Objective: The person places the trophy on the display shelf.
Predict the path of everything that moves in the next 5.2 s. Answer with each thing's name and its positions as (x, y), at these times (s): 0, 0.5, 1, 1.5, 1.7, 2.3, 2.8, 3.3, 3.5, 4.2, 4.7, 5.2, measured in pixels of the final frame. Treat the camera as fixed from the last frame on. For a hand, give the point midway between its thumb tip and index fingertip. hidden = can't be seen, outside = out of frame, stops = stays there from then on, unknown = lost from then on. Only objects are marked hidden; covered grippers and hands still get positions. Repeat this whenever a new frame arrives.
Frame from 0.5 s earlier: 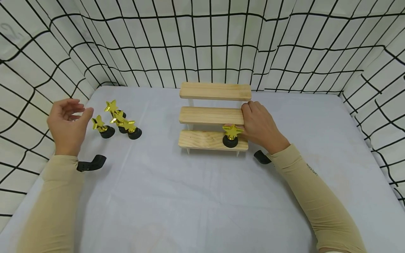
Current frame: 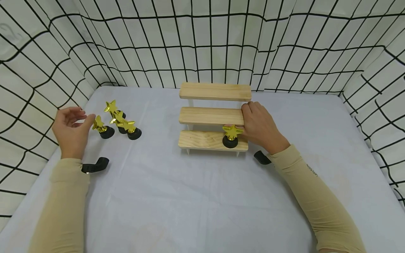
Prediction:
left hand: (83, 111) (87, 114) (93, 118) (98, 125) (98, 127) (93, 124) (95, 123) (95, 123) (95, 122) (96, 123) (96, 123) (93, 121)

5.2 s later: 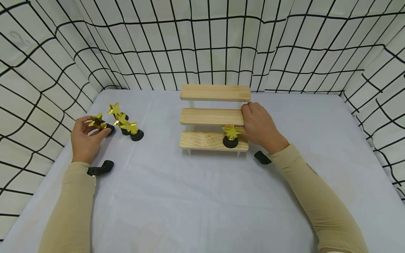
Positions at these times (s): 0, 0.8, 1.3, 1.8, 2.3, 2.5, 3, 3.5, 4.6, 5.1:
gold star trophy with black base: (103, 125) (98, 123) (98, 120) (98, 116) (99, 111) (101, 109) (109, 108) (119, 108) (151, 115) (165, 116)
left hand: (97, 123) (92, 121) (92, 118) (91, 114) (94, 110) (95, 108) (102, 107) (113, 109) (144, 116) (158, 117)

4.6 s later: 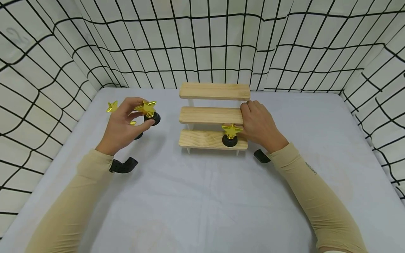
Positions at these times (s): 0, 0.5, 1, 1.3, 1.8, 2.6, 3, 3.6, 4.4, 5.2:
gold star trophy with black base: (150, 113) (164, 115) (177, 120) (181, 122) (186, 127) (193, 134) stops
left hand: (143, 114) (158, 115) (170, 121) (174, 123) (180, 128) (187, 134) (188, 135) (188, 135) (188, 134) (170, 129)

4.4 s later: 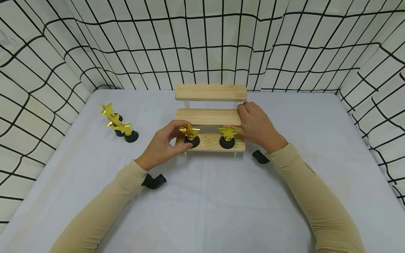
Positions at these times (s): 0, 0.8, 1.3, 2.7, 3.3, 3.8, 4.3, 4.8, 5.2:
left hand: (184, 136) (166, 131) (149, 123) (102, 101) (93, 100) (94, 102) (97, 105) (100, 108) (100, 108)

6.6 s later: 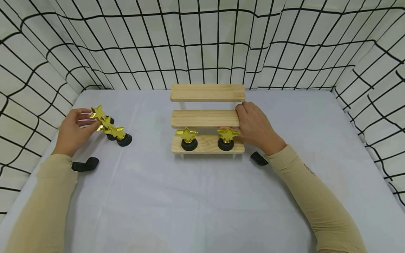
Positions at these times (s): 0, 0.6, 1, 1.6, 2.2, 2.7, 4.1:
gold star trophy with black base: (103, 117) (103, 117) (103, 116) (104, 116) (103, 118) (99, 119) (83, 116)
left hand: (91, 117) (92, 117) (94, 118) (93, 117) (95, 118) (92, 119) (78, 115)

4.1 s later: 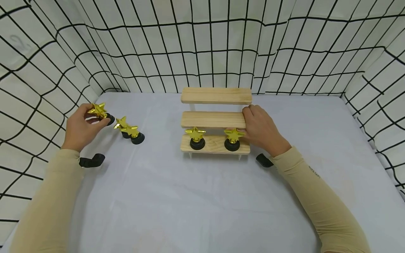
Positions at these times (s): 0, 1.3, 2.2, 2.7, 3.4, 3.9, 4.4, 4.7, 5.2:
gold star trophy with black base: (103, 115) (103, 108) (113, 106) (121, 107) (138, 107) (150, 106) (162, 107) (167, 106) (179, 108)
left hand: (99, 114) (98, 108) (107, 106) (115, 107) (132, 109) (144, 108) (156, 108) (161, 107) (173, 109)

